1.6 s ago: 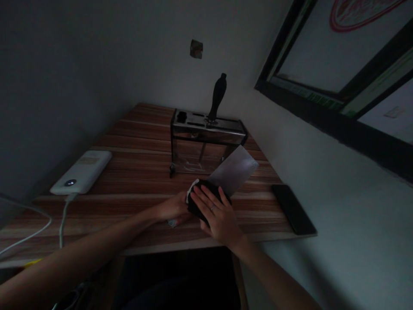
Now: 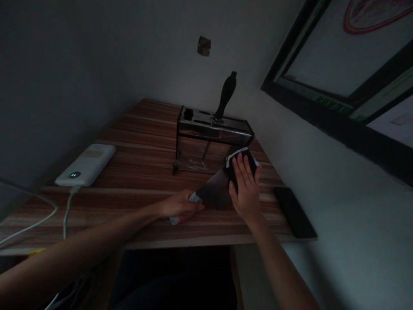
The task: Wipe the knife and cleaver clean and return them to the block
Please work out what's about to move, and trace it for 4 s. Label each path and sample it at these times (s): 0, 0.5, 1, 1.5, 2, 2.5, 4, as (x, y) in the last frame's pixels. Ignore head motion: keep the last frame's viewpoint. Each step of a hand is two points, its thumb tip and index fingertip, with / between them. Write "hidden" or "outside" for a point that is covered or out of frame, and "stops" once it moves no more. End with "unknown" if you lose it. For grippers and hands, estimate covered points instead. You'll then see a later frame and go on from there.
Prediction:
steel cleaver with patterned handle: (217, 189) (230, 180) (230, 180) (236, 178) (215, 194) (223, 189) (228, 182)
black cloth with white edge: (241, 166) (206, 198) (206, 198) (217, 194) (236, 176) (252, 162) (231, 211)
left hand: (207, 208)/(195, 210) (199, 215)/(205, 208) (195, 216)/(204, 211) (203, 212)/(195, 215) (208, 211)/(195, 214) (208, 212)/(196, 212) (202, 206)/(196, 209)
right hand: (232, 180)/(235, 159) (197, 218)/(193, 193) (199, 219)/(192, 195) (210, 212)/(200, 193) (228, 190)/(224, 171) (243, 175)/(245, 156) (243, 211)/(237, 202)

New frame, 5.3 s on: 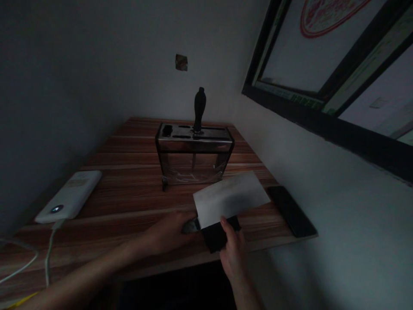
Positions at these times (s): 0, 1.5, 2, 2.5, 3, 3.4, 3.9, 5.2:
steel cleaver with patterned handle: (221, 202) (215, 184) (217, 192) (227, 187) (209, 203) (213, 203) (213, 205) (218, 195)
black cloth with white edge: (219, 235) (198, 209) (194, 221) (212, 200) (231, 180) (240, 176) (241, 177) (194, 223)
left hand: (199, 235)/(205, 227) (202, 242)/(191, 252) (193, 249)/(186, 255) (204, 250)/(203, 244) (207, 247)/(198, 246) (205, 249)/(198, 247) (206, 255)/(194, 250) (198, 251)/(189, 259)
right hand: (222, 222)/(225, 213) (197, 229)/(185, 205) (181, 251)/(177, 218) unknown

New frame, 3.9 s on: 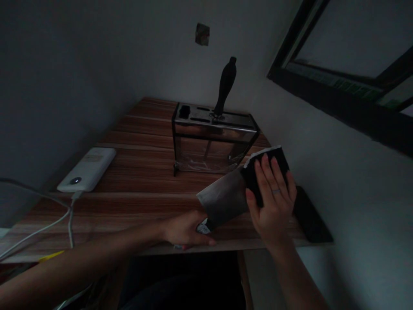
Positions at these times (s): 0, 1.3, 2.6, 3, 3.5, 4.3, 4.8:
steel cleaver with patterned handle: (226, 197) (232, 188) (226, 192) (221, 195) (233, 186) (238, 182) (219, 196)
black cloth with white edge: (265, 173) (206, 213) (260, 165) (249, 173) (201, 207) (211, 200) (242, 177)
left hand: (215, 246)/(203, 239) (206, 240)/(197, 246) (214, 237)/(206, 234) (215, 236)/(207, 234) (199, 234)/(197, 238) (209, 236)/(210, 232) (215, 236)/(209, 233)
right hand: (248, 188)/(257, 162) (192, 243)/(191, 209) (254, 176)/(258, 152) (238, 186)/(240, 162) (191, 226)/(189, 199) (202, 218)/(197, 194) (234, 191)/(232, 169)

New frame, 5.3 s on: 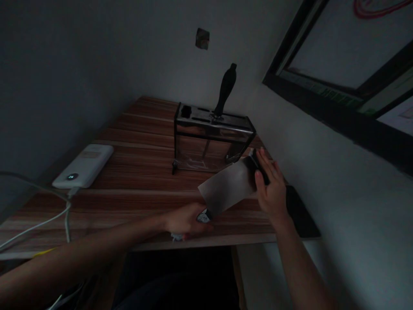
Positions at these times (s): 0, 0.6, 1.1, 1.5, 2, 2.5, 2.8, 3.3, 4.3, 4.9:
steel cleaver with patterned handle: (225, 189) (224, 188) (245, 174) (231, 187) (234, 183) (215, 193) (223, 190) (225, 191) (239, 174) (230, 182)
black cloth with white edge: (259, 168) (260, 169) (223, 187) (205, 204) (210, 198) (237, 177) (253, 166) (258, 167) (215, 187) (202, 200)
left hand: (213, 230)/(204, 229) (214, 230)/(200, 231) (214, 230)/(210, 229) (197, 232)/(192, 235) (205, 231)/(201, 232) (213, 231)/(206, 229) (212, 232)/(204, 229) (212, 232)/(203, 231) (209, 229)/(206, 229) (197, 231)/(191, 234)
right hand: (259, 171)/(257, 154) (252, 180)/(253, 160) (213, 201)/(211, 179) (194, 221)/(190, 197) (199, 216)/(196, 192) (228, 190)/(228, 168) (244, 177)/(247, 156) (257, 171)/(260, 150) (206, 201)/(204, 181) (192, 219)/(190, 194)

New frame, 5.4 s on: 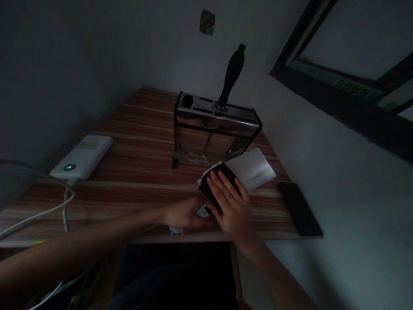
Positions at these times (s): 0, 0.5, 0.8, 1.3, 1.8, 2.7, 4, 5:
steel cleaver with patterned handle: (243, 171) (222, 187) (224, 186) (226, 186) (215, 188) (233, 181) (227, 187) (214, 189)
black cloth with white edge: (218, 184) (249, 166) (255, 163) (260, 163) (235, 173) (202, 197) (260, 167) (234, 177)
left hand: (212, 225)/(206, 225) (213, 227)/(204, 225) (214, 228)/(203, 227) (213, 228)/(199, 227) (214, 227)/(206, 225) (198, 225)/(190, 231) (213, 229)/(201, 228) (213, 228)/(205, 226)
right hand: (209, 202)/(207, 179) (240, 179)/(242, 157) (246, 174)/(250, 152) (258, 168)/(260, 146) (227, 186)/(226, 166) (195, 212)/(190, 191) (257, 175)/(257, 155) (226, 189)/(226, 168)

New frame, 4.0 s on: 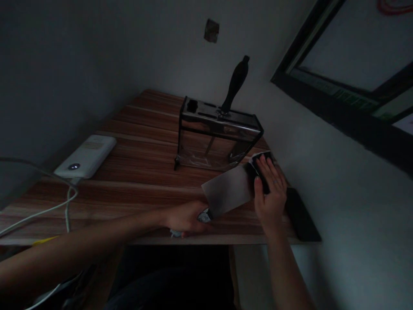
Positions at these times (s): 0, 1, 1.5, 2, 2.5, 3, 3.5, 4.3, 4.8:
steel cleaver with patterned handle: (228, 189) (216, 191) (235, 185) (236, 183) (237, 180) (214, 192) (225, 188) (223, 190) (241, 178)
black cloth with white edge: (261, 171) (236, 180) (205, 201) (205, 198) (211, 194) (232, 180) (256, 167) (254, 172) (216, 190)
left hand: (213, 232)/(202, 230) (214, 230)/(206, 228) (196, 228)/(192, 233) unknown
right hand: (258, 179)/(258, 160) (227, 192)/(228, 171) (196, 215)/(193, 192) (198, 214)/(194, 193) (203, 210)/(199, 189) (224, 194)/(222, 173) (250, 177)/(250, 157) (244, 180)/(247, 160) (207, 204)/(206, 182)

